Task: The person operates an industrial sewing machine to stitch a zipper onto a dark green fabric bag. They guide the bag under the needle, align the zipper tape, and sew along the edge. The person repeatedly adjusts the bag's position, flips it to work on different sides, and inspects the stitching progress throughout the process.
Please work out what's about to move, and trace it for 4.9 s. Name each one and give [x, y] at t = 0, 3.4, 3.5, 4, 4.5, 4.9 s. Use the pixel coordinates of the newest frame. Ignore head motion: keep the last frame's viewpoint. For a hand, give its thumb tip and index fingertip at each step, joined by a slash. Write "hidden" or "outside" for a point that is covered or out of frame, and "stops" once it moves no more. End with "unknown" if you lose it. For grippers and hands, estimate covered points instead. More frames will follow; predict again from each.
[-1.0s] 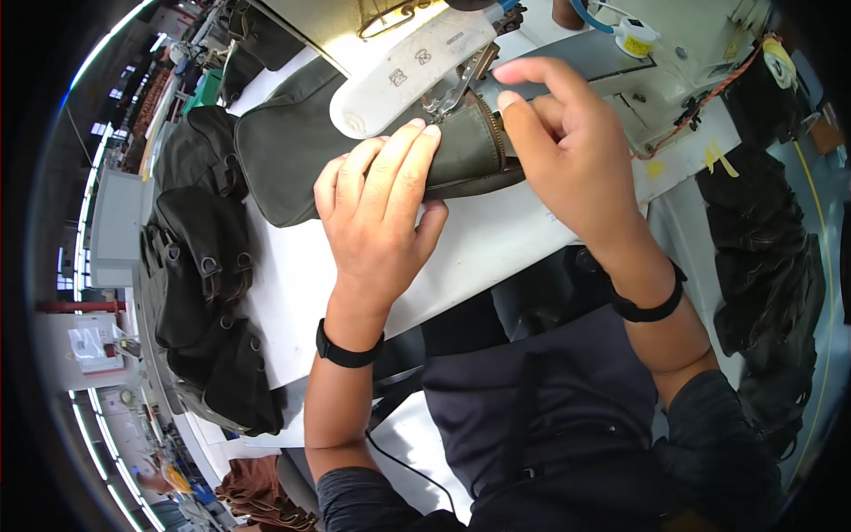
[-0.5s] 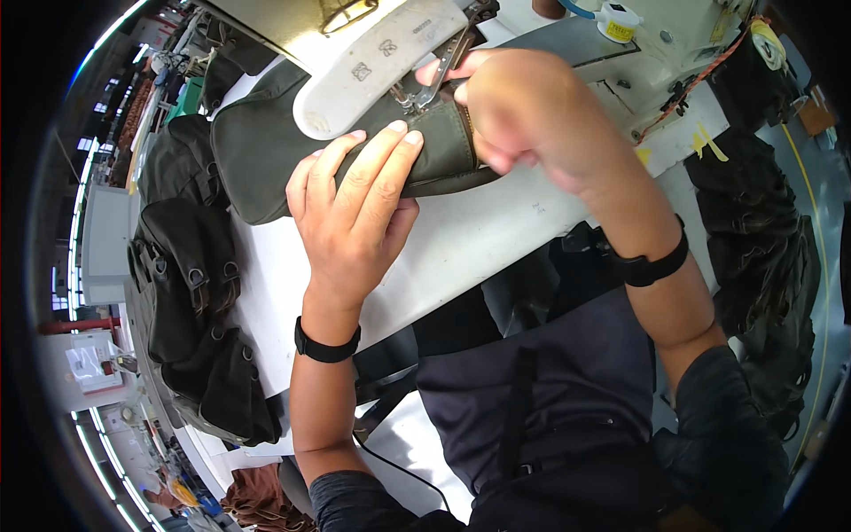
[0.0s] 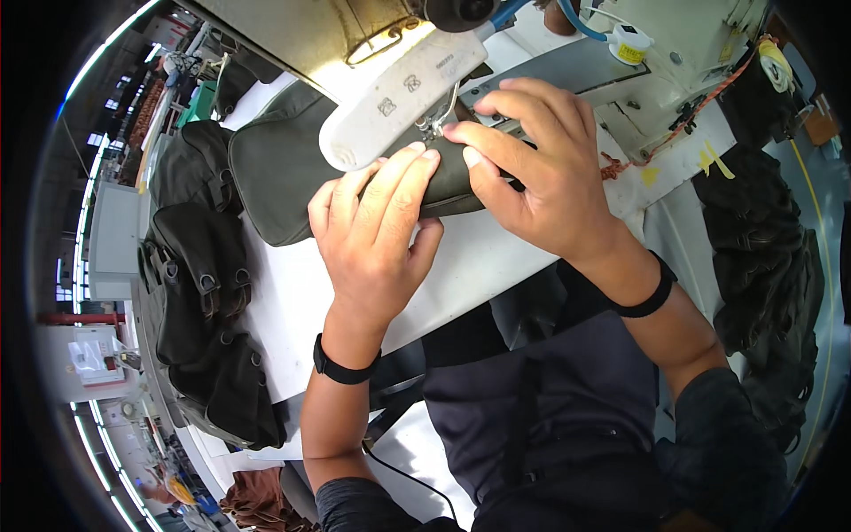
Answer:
dark green zippered fabric bag: [359, 173] [350, 165] [358, 153] [361, 168] stops
left hand: [415, 213]/[431, 159] [409, 211]/[428, 154] [421, 205]/[439, 147] [465, 413]/[431, 342] outside unknown

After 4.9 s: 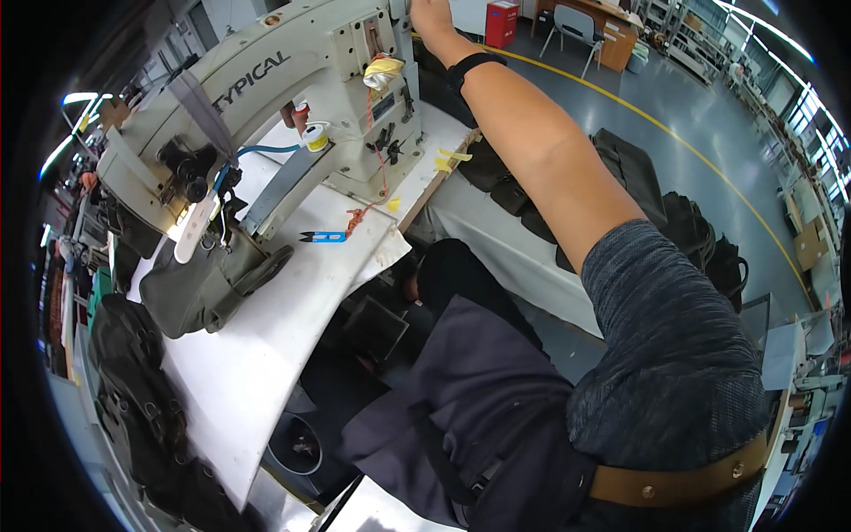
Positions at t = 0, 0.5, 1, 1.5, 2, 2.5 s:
dark green zippered fabric bag: [206, 283] [206, 283] [206, 283] [220, 265] [229, 257] [237, 255]
left hand: outside/[456, 511] outside [308, 294]/[238, 294] [269, 258]/[204, 269] [221, 293]/[214, 255] [241, 282]/[235, 260]
right hand: outside outside outside [451, 28]/[436, 21] [244, 219]/[249, 211] [232, 228]/[243, 214]

